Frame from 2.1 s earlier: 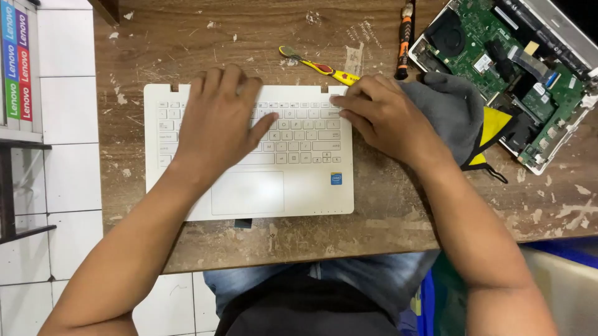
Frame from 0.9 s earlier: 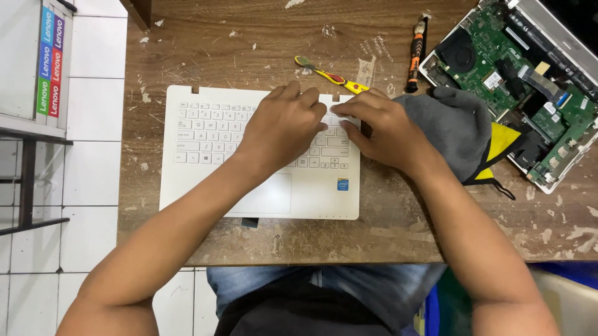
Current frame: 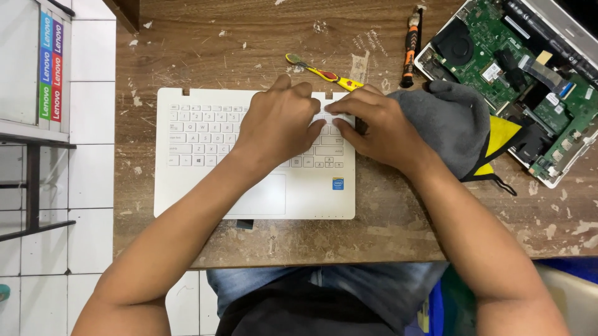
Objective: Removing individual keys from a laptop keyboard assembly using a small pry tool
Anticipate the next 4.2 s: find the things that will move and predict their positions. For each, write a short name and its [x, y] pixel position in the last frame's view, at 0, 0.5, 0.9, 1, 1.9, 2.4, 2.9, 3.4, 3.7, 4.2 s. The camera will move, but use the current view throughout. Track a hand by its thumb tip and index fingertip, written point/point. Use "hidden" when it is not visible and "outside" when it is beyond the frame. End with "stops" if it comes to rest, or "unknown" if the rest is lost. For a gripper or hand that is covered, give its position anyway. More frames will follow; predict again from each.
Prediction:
left hand: [313, 124]/[311, 114] [311, 130]/[306, 115] [305, 130]/[309, 115] [304, 130]/[308, 115] [299, 122]/[301, 113] [293, 118]/[295, 118] [294, 120]/[296, 119] [296, 118]/[292, 120] [305, 123]/[303, 89] [304, 134]/[296, 96]
right hand: [336, 120]/[326, 112] [331, 121]/[323, 113] [327, 126]/[319, 117] [327, 126]/[318, 117] [315, 122]/[311, 119] [315, 120]/[310, 118] [314, 119]/[310, 119] [318, 114]/[314, 113] [332, 114]/[323, 97] [327, 135]/[322, 104]

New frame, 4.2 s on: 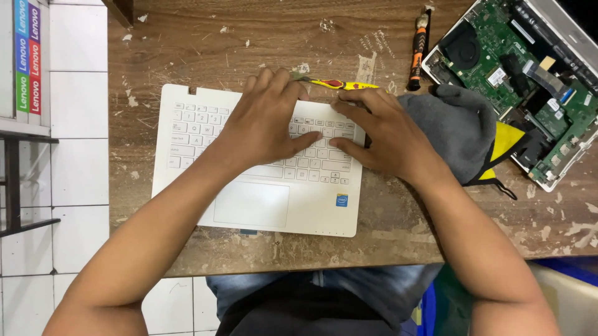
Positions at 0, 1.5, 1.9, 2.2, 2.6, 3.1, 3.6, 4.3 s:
left hand: [311, 138]/[304, 99] [317, 139]/[322, 115] [319, 134]/[321, 125] [320, 135]/[320, 130] [316, 133]/[317, 132] [316, 134]/[318, 130] [306, 147]/[317, 131] [299, 161]/[317, 133]
right hand: [335, 140]/[331, 108] [334, 135]/[328, 127] [339, 140]/[332, 133] [333, 145]/[328, 141] [329, 144]/[328, 143] [325, 146]/[325, 144] [325, 154]/[322, 156] [319, 155]/[319, 153]

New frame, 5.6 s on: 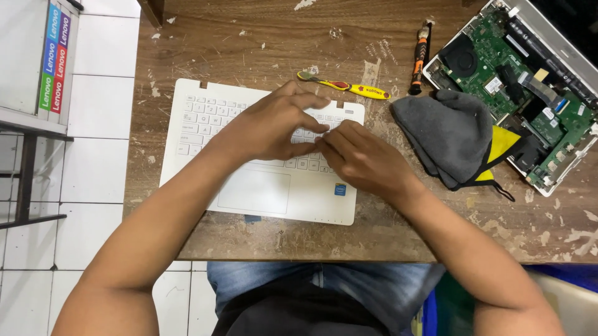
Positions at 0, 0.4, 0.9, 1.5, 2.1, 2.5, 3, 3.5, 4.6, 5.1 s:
yellow toothbrush: [343, 86] [343, 86] [343, 86] [343, 86] [343, 86] [343, 86] [343, 86] [340, 85] [373, 119] [370, 119]
small white keycap: hidden hidden [323, 144] [323, 143] [332, 137] [339, 133] [349, 127] [345, 130] [323, 121] [326, 124]
left hand: [312, 150]/[324, 133] [314, 151]/[322, 139] [317, 150]/[323, 139] [316, 147]/[322, 136] [312, 160]/[319, 135] [317, 144]/[325, 131] [335, 143]/[348, 113] [344, 133]/[349, 126] [319, 123]/[319, 113] [327, 132]/[323, 108]
right hand: [327, 148]/[320, 141] [326, 147]/[324, 149] [325, 149]/[328, 152] [331, 145]/[330, 142] [329, 136]/[326, 138] [348, 122]/[347, 119] [354, 126]/[358, 114] [356, 96]/[347, 79] [364, 113]/[357, 111] [356, 114]/[352, 116]

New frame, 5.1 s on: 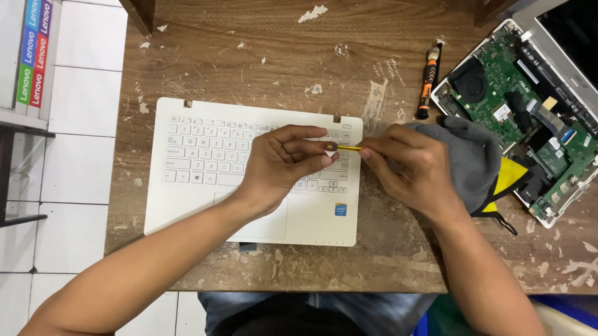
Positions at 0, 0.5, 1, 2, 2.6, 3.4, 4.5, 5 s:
yellow toothbrush: [376, 149] [371, 156] [372, 153] [372, 155] [374, 157] [374, 152] [368, 162] [374, 153]
left hand: [330, 163]/[327, 135] [334, 168]/[337, 146] [330, 161]/[328, 142] [332, 162]/[330, 140] [324, 152]/[330, 142] [327, 154]/[316, 139] [327, 155]/[330, 145] [324, 148]/[333, 140]
right hand: [363, 147]/[358, 148] [358, 153]/[354, 155] [360, 149]/[357, 150] [359, 150]/[356, 151] [363, 155]/[363, 154] [362, 148]/[358, 148] [352, 160]/[357, 160] [363, 151]/[361, 150]

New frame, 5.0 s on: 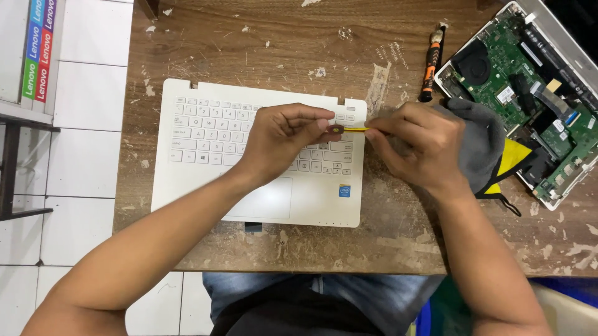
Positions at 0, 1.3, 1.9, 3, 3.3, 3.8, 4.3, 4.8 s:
yellow toothbrush: [378, 130] [376, 132] [389, 122] [373, 132] [374, 130] [368, 140] [382, 126] [369, 130]
small white keycap: [331, 123] [334, 137] [327, 129] stops
left hand: [329, 125]/[338, 117] [338, 151]/[342, 123] [330, 134]/[336, 105] [333, 136]/[335, 115] [331, 133]/[333, 112] [321, 133]/[332, 120] [322, 123]/[332, 115] [329, 135]/[337, 114]
right hand: [367, 128]/[365, 127] [364, 128]/[364, 129] [377, 116]/[376, 118] [361, 126]/[358, 127] [363, 123]/[360, 126] [352, 133]/[350, 134] [373, 120]/[373, 122] [360, 126]/[357, 126]

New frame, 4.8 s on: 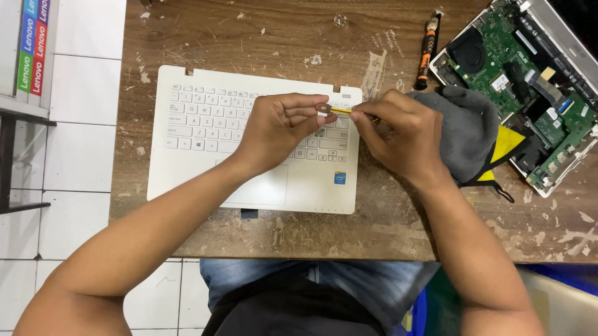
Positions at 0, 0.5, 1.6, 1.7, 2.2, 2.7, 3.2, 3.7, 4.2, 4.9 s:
yellow toothbrush: [364, 115] [365, 114] [367, 97] stops
small white keycap: [323, 112] [322, 115] [333, 129] [331, 127] [321, 126] [319, 131] stops
left hand: [325, 121]/[332, 100] [327, 123]/[332, 106] [328, 129]/[332, 127] [321, 125]/[331, 117] [303, 126]/[306, 108] [301, 124]/[303, 110] [303, 125]/[305, 111] [297, 131]/[303, 119] [296, 131]/[305, 122] [293, 140]/[308, 137]
right hand: [355, 111]/[352, 111] [354, 109]/[356, 110] [326, 136]/[335, 125] [327, 135]/[336, 125] [329, 128]/[322, 128] [333, 137]/[326, 138] [336, 143]/[322, 139] [336, 149]/[320, 141] [345, 149]/[323, 141] [350, 138]/[331, 135]

